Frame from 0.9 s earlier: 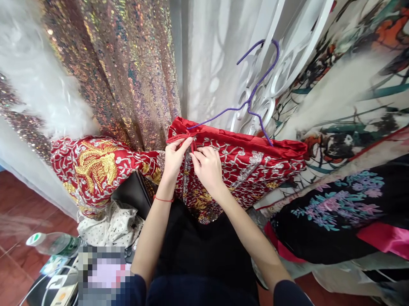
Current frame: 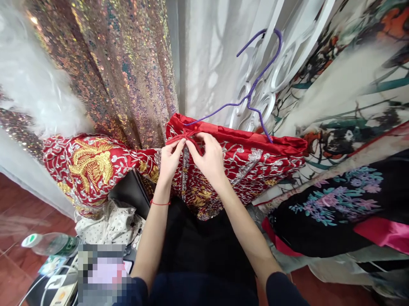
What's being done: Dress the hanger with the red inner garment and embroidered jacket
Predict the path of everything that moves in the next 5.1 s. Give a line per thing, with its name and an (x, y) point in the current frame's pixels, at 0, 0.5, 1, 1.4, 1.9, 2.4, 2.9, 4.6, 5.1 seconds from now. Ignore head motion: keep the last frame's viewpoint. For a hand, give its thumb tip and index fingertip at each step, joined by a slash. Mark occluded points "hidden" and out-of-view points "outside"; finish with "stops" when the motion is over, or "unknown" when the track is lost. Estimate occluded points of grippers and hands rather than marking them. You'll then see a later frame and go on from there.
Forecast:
red inner garment with silver embroidery: (231, 167) (229, 168) (225, 176) (224, 175) (222, 167) (212, 161) (216, 160) (222, 169) (280, 163)
red and gold embroidered jacket: (91, 168) (91, 168) (91, 168) (91, 168) (91, 168) (91, 168) (91, 168) (55, 183) (220, 204)
left hand: (186, 141)/(189, 140) (175, 146)/(179, 152) (178, 138)/(180, 146) (169, 116)/(168, 133) (185, 118)/(181, 124) (177, 126)/(180, 128) (177, 125)/(179, 126) (93, 180)/(92, 179) (231, 190)/(224, 176)
right hand: (187, 141)/(191, 140) (185, 133)/(188, 143) (200, 140)/(198, 143) (208, 134)/(202, 138) (262, 146)/(268, 149) (260, 145)/(268, 154) (261, 144)/(265, 153) (267, 149)/(273, 147) (223, 157)/(221, 154)

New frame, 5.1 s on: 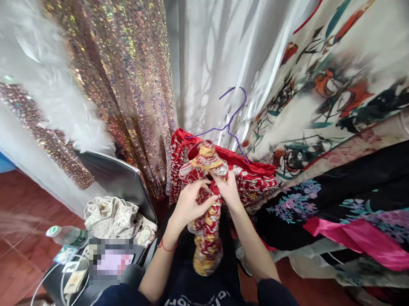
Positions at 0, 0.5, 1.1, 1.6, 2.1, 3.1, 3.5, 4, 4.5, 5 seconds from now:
red and gold embroidered jacket: (206, 204) (211, 187) (156, 156) (159, 149) (161, 164) (166, 173) (171, 172) (178, 170) (177, 173) (184, 169)
left hand: (213, 193)/(209, 183) (203, 188)/(200, 173) (146, 111)/(135, 114) (171, 112)/(157, 118) (161, 121)/(155, 125) (172, 146)/(166, 138) unknown
right hand: (208, 169)/(208, 166) (206, 168)/(207, 163) (174, 144)/(172, 138) (163, 125)/(170, 137) (173, 130)/(171, 129) (197, 129)/(197, 129) (234, 131)/(227, 136) (233, 150)/(232, 155) (228, 156)/(234, 157) (268, 146)/(274, 152)

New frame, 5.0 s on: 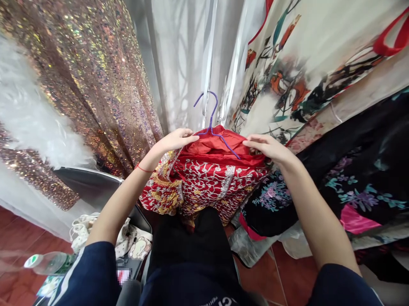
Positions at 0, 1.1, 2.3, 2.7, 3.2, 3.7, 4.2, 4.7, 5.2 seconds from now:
red inner garment with silver embroidery: (212, 185) (212, 185) (212, 185) (212, 185) (212, 185) (212, 185) (222, 182) (228, 176) (224, 171)
red and gold embroidered jacket: (169, 174) (173, 165) (206, 144) (196, 155) (220, 152) (228, 155) (212, 154) (210, 150) (213, 151)
left hand: (197, 137)/(195, 139) (158, 157)/(152, 150) (143, 136)/(144, 137) (147, 146)/(149, 149) (160, 134)/(158, 138) (186, 156)/(176, 167) (238, 168)/(233, 176) (238, 152)/(240, 169) (252, 175)/(244, 167)
right hand: (241, 143)/(248, 148) (226, 150)/(222, 151) (274, 143)/(270, 146) (250, 170)/(245, 172) (282, 164)/(280, 163) (303, 166)/(306, 184) (278, 190)/(275, 189) (278, 192)/(273, 193) (293, 178)/(291, 186)

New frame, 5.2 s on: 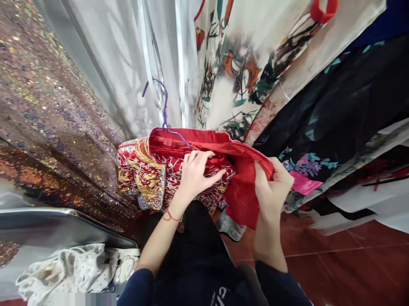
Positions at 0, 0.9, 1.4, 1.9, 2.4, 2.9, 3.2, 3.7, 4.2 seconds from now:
red inner garment with silver embroidery: (192, 174) (204, 180) (196, 180) (197, 181) (194, 176) (188, 173) (188, 173) (193, 169) (201, 173)
left hand: (222, 168)/(213, 162) (227, 155)/(219, 166) (218, 174)/(220, 162) (219, 170)/(221, 168) (211, 181)/(213, 186) (215, 182)/(223, 183) (214, 181)/(223, 181) (219, 152)/(216, 155) (207, 167)/(207, 166)
right hand: (257, 164)/(257, 171) (257, 167)/(256, 171) (255, 167)/(254, 172) (256, 170)/(254, 173) (254, 170)/(253, 173) (251, 168)/(249, 173) (249, 165)/(247, 171) (259, 159)/(257, 163) (258, 172)/(255, 173)

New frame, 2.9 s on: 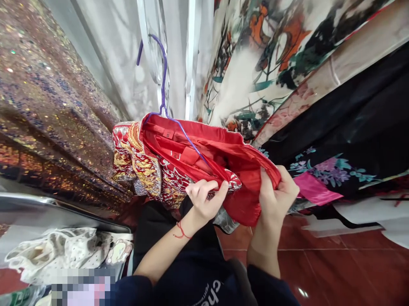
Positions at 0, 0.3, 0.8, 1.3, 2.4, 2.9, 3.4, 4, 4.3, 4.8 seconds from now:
red inner garment with silver embroidery: (187, 170) (186, 170) (191, 164) (198, 168) (169, 185) stops
red and gold embroidered jacket: (179, 140) (179, 140) (181, 142) (185, 142) (157, 165) (183, 179) (181, 177) (177, 176) (178, 176) (172, 165)
left hand: (218, 183)/(226, 185) (217, 181)/(228, 182) (226, 148)/(222, 150) (210, 165)/(210, 163) (228, 194)/(229, 177) (186, 171)/(190, 165) (185, 184)/(186, 183) (167, 170)/(166, 168) (188, 210)/(186, 201) (156, 168)/(158, 173)
right hand: (262, 170)/(259, 175) (260, 167)/(257, 173) (276, 161)/(272, 165) (273, 178)/(269, 178) (208, 155)/(194, 155) (216, 139)/(217, 143) (203, 153)/(208, 156) (201, 176)/(206, 174) (208, 177)/(214, 161) (219, 135)/(218, 133)

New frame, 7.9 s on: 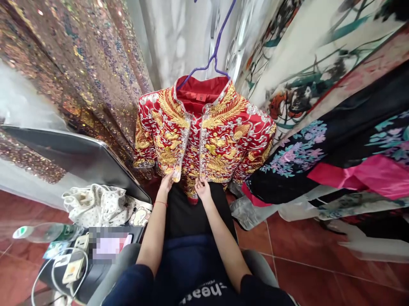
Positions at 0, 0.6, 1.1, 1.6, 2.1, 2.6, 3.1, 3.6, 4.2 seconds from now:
right hand: (202, 176)/(199, 176) (197, 183)/(197, 187) (195, 190)/(198, 193) (195, 190)/(196, 190) (195, 189)/(196, 187) (196, 189)/(197, 187) (196, 190)/(198, 184) (197, 189)/(199, 185) (198, 186)/(200, 190)

